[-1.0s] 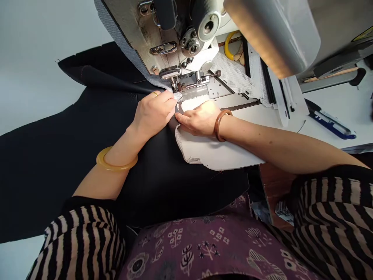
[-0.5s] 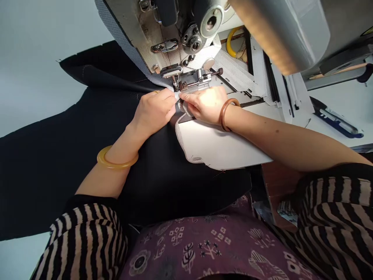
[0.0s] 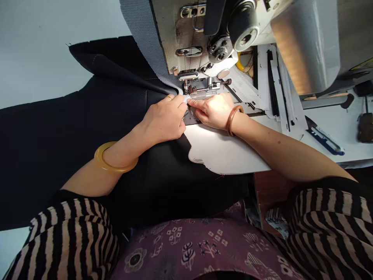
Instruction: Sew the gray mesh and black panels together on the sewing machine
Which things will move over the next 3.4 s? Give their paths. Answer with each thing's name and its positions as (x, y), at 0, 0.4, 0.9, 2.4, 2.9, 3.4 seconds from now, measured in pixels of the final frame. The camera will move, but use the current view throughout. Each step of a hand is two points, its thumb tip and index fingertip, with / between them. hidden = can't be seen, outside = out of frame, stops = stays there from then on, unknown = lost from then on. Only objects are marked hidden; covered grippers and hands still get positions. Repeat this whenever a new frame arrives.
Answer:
black fabric panel with gray mesh flaps: (114, 124) (112, 113) (111, 110) (105, 116) (72, 148) (64, 150)
left hand: (179, 120)/(182, 113) (174, 110)/(181, 108) (175, 106)/(181, 107) (174, 90)/(178, 92) (139, 107)/(141, 92) (142, 106)/(131, 85)
right hand: (195, 109)/(189, 100) (194, 108)/(188, 99) (193, 110)/(189, 101) (189, 142)/(217, 149) unknown

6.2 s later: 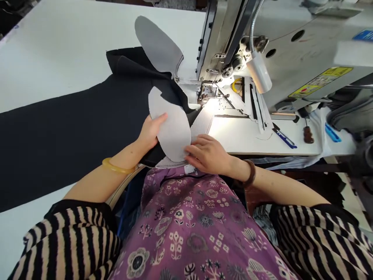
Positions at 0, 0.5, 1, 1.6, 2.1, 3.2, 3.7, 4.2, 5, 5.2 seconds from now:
black fabric panel with gray mesh flaps: (114, 117) (137, 90) (150, 94) (155, 87) (154, 86) (155, 86) (154, 85) (160, 83) (162, 82) (163, 83)
left hand: (166, 118)/(168, 113) (170, 110)/(161, 117) (182, 130)/(188, 120) (189, 112)/(191, 111) (193, 107)/(194, 107) (189, 111)/(194, 113) (189, 112)/(189, 114) (187, 109)/(194, 111) (191, 110)/(196, 110) (191, 110)/(195, 110)
right hand: (186, 150)/(187, 147) (195, 131)/(197, 131) (197, 118)/(195, 119) (196, 112)/(193, 111) (200, 110)/(197, 107) (213, 155)/(202, 148) (200, 119)/(190, 119) (205, 127)/(200, 129) (208, 121)/(205, 123) (207, 108)/(215, 119)

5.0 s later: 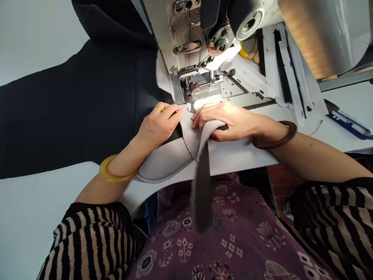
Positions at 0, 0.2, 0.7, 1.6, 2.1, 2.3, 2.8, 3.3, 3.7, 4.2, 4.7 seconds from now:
black fabric panel with gray mesh flaps: (114, 97) (113, 99) (116, 101) (118, 98) (117, 87) (117, 84) (120, 79) (119, 79) (120, 80) (118, 82) (115, 81)
left hand: (176, 116)/(184, 112) (176, 115)/(184, 111) (177, 119)/(185, 111) (178, 119)/(184, 116) (180, 112)/(185, 110) (182, 108)/(186, 107) (182, 105)/(187, 103) (182, 103)/(186, 102) stops
right hand: (203, 134)/(200, 134) (197, 115)/(213, 127) (198, 122)/(201, 116) (200, 118)/(201, 116) (200, 112)/(204, 108) (201, 107)/(206, 103) (203, 104)/(208, 99) (203, 103)/(208, 98) (203, 102)/(206, 99) (203, 105)/(206, 102) (202, 102)/(208, 98)

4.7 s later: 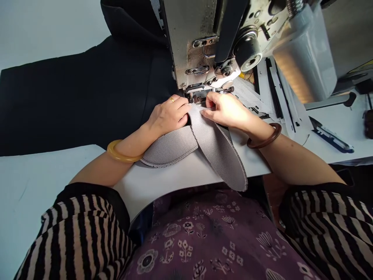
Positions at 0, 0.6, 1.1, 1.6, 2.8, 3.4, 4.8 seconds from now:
black fabric panel with gray mesh flaps: (125, 89) (122, 103) (120, 104) (124, 100) (127, 79) (121, 70) (136, 63)
right hand: (204, 113)/(210, 110) (206, 99)/(204, 108) (212, 135)/(195, 126) (208, 136)/(194, 130) (204, 135)/(195, 130) (197, 129)/(189, 128) (194, 131)/(189, 127)

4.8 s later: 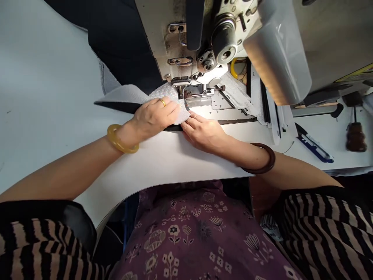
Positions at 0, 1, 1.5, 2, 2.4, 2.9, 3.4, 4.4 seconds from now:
black fabric panel with gray mesh flaps: (122, 47) (127, 53) (132, 47) (132, 48) (132, 52) (133, 52) (137, 57) (133, 53)
left hand: (175, 108)/(176, 112) (173, 113)/(186, 113) (169, 105)/(180, 106) (178, 111)/(181, 114) (172, 108)/(183, 114) (173, 111)/(181, 116) stops
right hand: (182, 127)/(179, 122) (183, 123)/(181, 125) (179, 119)/(173, 112) (183, 128)/(175, 122) (183, 126)/(176, 122) (192, 116)/(192, 117) (195, 118)/(187, 111) (193, 124)/(186, 120)

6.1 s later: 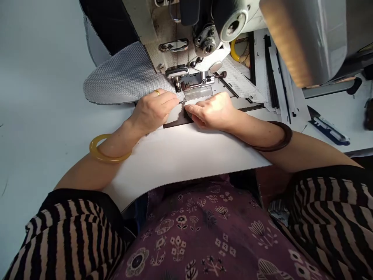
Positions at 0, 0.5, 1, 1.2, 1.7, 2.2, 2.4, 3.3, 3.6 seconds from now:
black fabric panel with gray mesh flaps: (114, 33) (119, 30) (117, 22) (116, 20) (114, 14) (112, 8) outside outside (5, 225)
right hand: (193, 111)/(189, 108) (193, 111)/(183, 100) (193, 111)/(186, 102) (192, 112)/(186, 102) (193, 111)/(185, 102) (193, 111)/(186, 102) (193, 112)/(186, 103) (196, 111)/(191, 104) (186, 178)/(188, 171)

